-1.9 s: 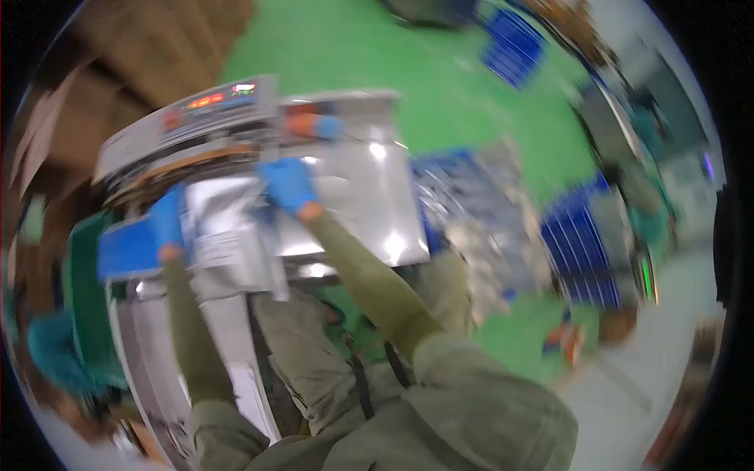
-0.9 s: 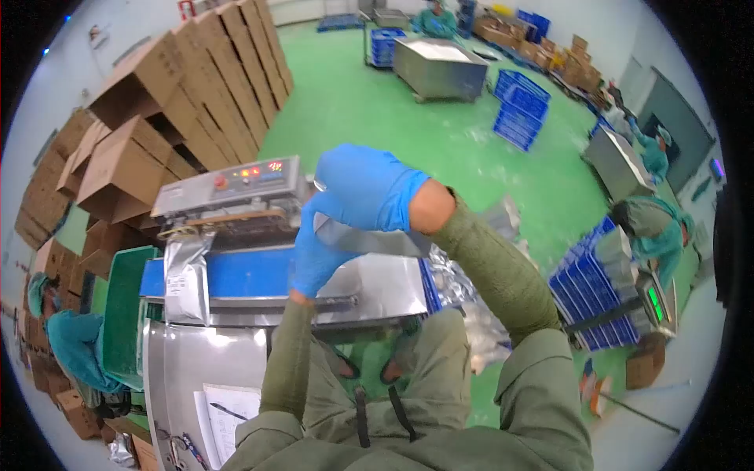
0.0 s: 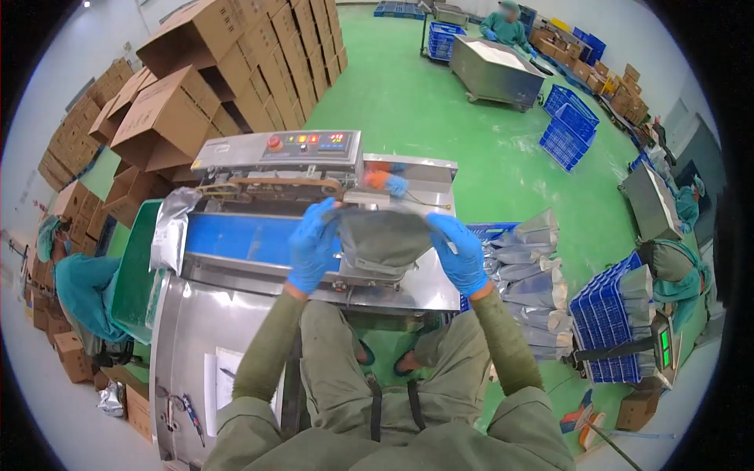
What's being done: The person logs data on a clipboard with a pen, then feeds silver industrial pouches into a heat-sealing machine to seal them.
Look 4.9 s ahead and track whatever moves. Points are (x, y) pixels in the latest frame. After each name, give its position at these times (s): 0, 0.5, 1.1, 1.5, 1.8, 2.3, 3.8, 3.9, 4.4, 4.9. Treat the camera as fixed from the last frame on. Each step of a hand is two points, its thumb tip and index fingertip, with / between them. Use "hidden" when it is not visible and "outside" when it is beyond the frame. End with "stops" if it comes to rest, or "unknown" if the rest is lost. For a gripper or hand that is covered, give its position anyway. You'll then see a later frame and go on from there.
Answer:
silver foil pouch: (382, 239) (366, 248) (307, 245) (293, 236) (268, 241) (268, 241) hidden hidden hidden hidden
silver foil pouch: hidden hidden hidden (501, 346) (536, 278) (422, 200) (353, 246) (343, 244) (310, 242) (258, 237)
left hand: (337, 221)/(335, 213) (334, 214)/(332, 223) (272, 207)/(274, 210) (270, 267)/(268, 260) (337, 290)/(333, 278) (402, 251)/(384, 217) (323, 208)/(324, 215) (317, 206)/(318, 213) (249, 245)/(248, 241) (328, 303)/(326, 298)
right hand: (438, 235)/(437, 224) (409, 205)/(407, 218) (403, 220)/(403, 222) (490, 330)/(492, 329) (524, 268)/(528, 272) (398, 223)/(402, 209) (397, 202)/(395, 216) (387, 200)/(387, 214) (467, 306)/(471, 300) (522, 300)/(524, 304)

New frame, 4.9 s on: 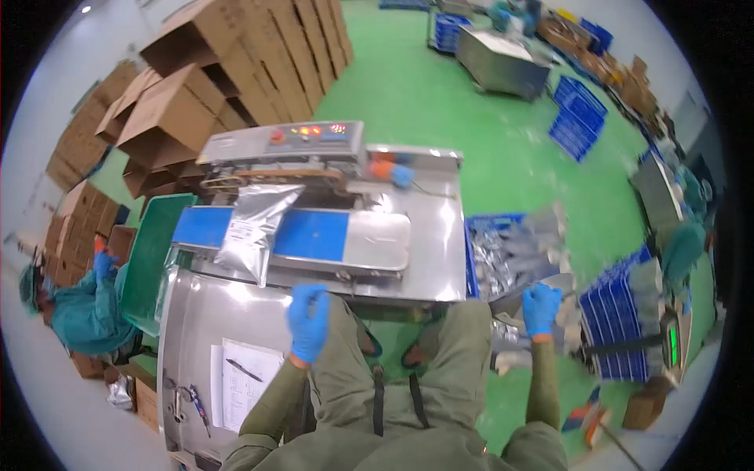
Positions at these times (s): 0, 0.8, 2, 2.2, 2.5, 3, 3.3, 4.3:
silver foil pouch: (528, 299) (360, 207) (353, 238) (337, 240) (295, 236) (261, 231) stops
silver foil pouch: hidden hidden hidden hidden hidden (529, 327) (564, 246) (376, 231)
left hand: (326, 295)/(324, 289) (353, 245)/(349, 211) (323, 194)/(324, 202) (306, 194)/(308, 201) (268, 226)/(259, 213) (294, 286)/(292, 279) (447, 296)/(440, 260) (324, 215)/(321, 205)
right hand: (527, 293)/(530, 297) (390, 199)/(391, 182) (395, 189)/(394, 199) (376, 185)/(374, 195) (417, 241)/(419, 245) (520, 332)/(524, 336) (513, 282)/(525, 286) (441, 211)/(441, 204)

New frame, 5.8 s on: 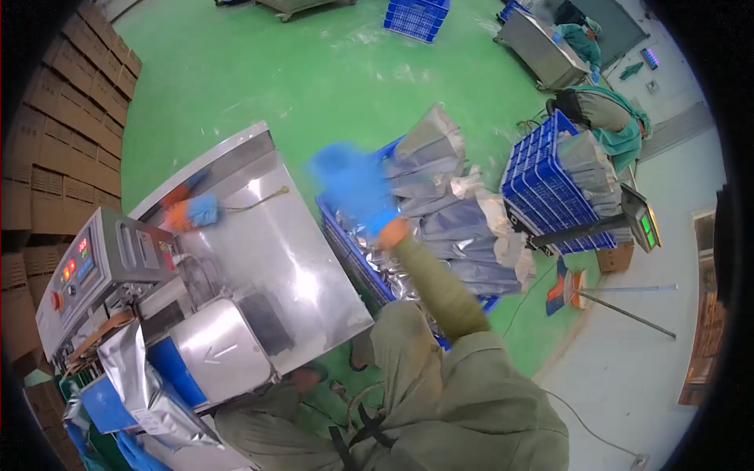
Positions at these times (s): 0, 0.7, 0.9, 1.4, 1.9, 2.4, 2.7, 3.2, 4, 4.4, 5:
silver foil pouch: (147, 389) (111, 420) (111, 420) (111, 420) (111, 420) hidden hidden hidden hidden hidden hidden
silver foil pouch: (424, 144) (307, 160) (187, 314) (224, 299) (231, 344) (189, 376) (166, 381) (134, 420) hidden hidden hidden
silver foil pouch: hidden hidden hidden hidden (427, 181) (427, 181) (427, 181) (434, 163) (202, 407) (236, 449) (206, 373)
left hand: (126, 435)/(116, 426) (256, 359)/(192, 321) (223, 395)/(175, 359) (164, 426)/(152, 417) (155, 360)/(166, 365) (132, 346)/(142, 353) (112, 382)/(117, 378) (165, 446)/(154, 434) (203, 445)/(173, 420) (168, 439)/(160, 438) (149, 341)/(158, 344)
right hand: (320, 180)/(322, 169) outside outside (255, 373)/(247, 368) (207, 319)/(228, 326) (176, 306)/(189, 315) (203, 282)/(212, 290) (427, 169)/(435, 171) (248, 387)/(237, 377) (302, 369)/(296, 364) (201, 299)/(211, 309)

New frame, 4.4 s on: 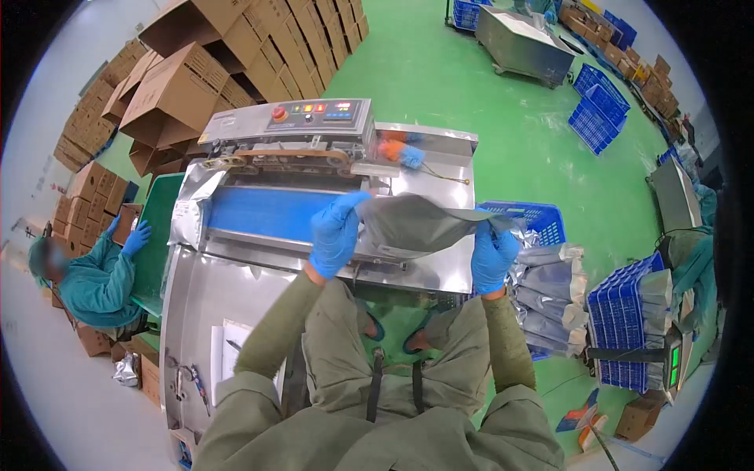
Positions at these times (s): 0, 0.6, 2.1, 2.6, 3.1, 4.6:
silver foil pouch: (418, 226) (369, 221) (254, 196) (254, 196) (254, 196) hidden
silver foil pouch: hidden hidden (505, 191) (361, 180) (353, 217) (278, 179)
left hand: (357, 203)/(366, 193) (332, 183)/(332, 192) (440, 234)/(420, 187) (342, 216)/(340, 184) (313, 202)/(314, 188) (298, 118)/(290, 113)
right hand: (478, 220)/(481, 213) (416, 179)/(413, 189) (430, 223)/(439, 211) (409, 194)/(414, 174) (433, 203)/(433, 196) (379, 188)/(373, 196)

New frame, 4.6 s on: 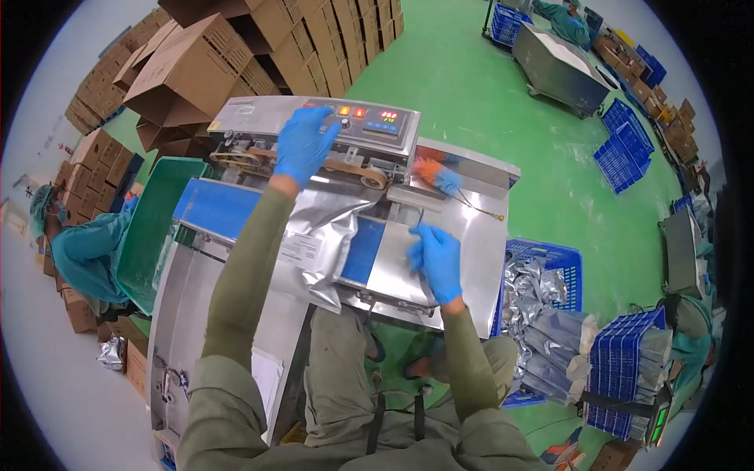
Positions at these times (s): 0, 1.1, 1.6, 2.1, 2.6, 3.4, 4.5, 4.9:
silver foil pouch: hidden (572, 338) (630, 468) (465, 305) (463, 369) (389, 271) (252, 239) (252, 239)
silver foil pouch: hidden hidden hidden hidden hidden hidden (639, 353) (513, 422)
left hand: (335, 124)/(325, 116) (365, 226)/(363, 208) (516, 317)/(521, 275) (408, 288)/(408, 242) (378, 256)/(383, 243) (356, 199)/(358, 208) (474, 348)/(477, 313) (400, 276)/(393, 237)
right hand: (423, 229)/(414, 235) (572, 331)/(576, 329) (605, 333)/(610, 342) (487, 264)/(493, 249) (513, 283)/(515, 280) (451, 215)/(450, 234) (598, 332)/(603, 340) (465, 318)/(497, 281)

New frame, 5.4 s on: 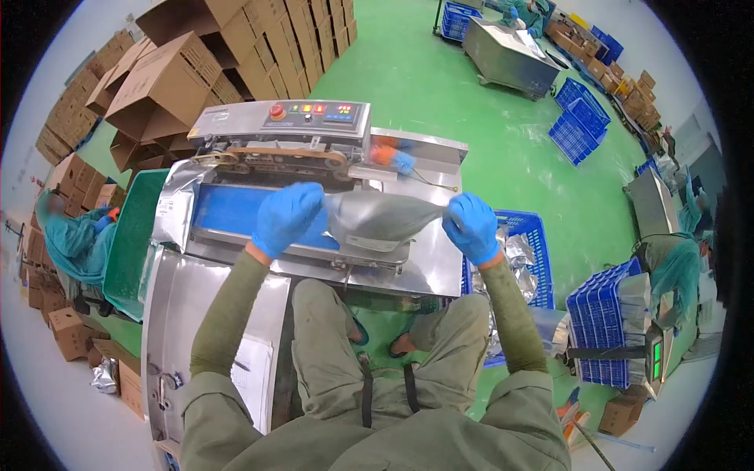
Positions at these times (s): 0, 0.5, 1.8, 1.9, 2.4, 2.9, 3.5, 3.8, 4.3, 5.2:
silver foil pouch: (381, 220) (382, 224) (306, 210) (345, 201) (305, 197) (305, 197) (305, 197) hidden hidden hidden
silver foil pouch: hidden (532, 322) (542, 320) (551, 308) (475, 206) (417, 198) (390, 227) (357, 224) (326, 219) (323, 210)
silver foil pouch: hidden hidden (543, 337) (543, 337) (543, 337) (543, 337) (543, 337) (543, 337) (543, 337) (584, 259)
left hand: (324, 207)/(325, 193) (348, 182)/(348, 189) (243, 240)/(239, 230) (302, 246)/(298, 235) (414, 252)/(406, 211) (361, 208)/(364, 195) (352, 186)/(351, 198) (327, 184)/(327, 196) (276, 180)/(275, 182) (484, 278)/(483, 235)
right hand: (445, 213)/(448, 205) (442, 189)/(437, 197) (546, 327)/(549, 329) (555, 305)/(557, 309) (444, 234)/(457, 217) (446, 208)/(448, 201) (447, 182)/(440, 192) (405, 180)/(401, 193) (402, 194)/(400, 201) (534, 282)/(544, 282)

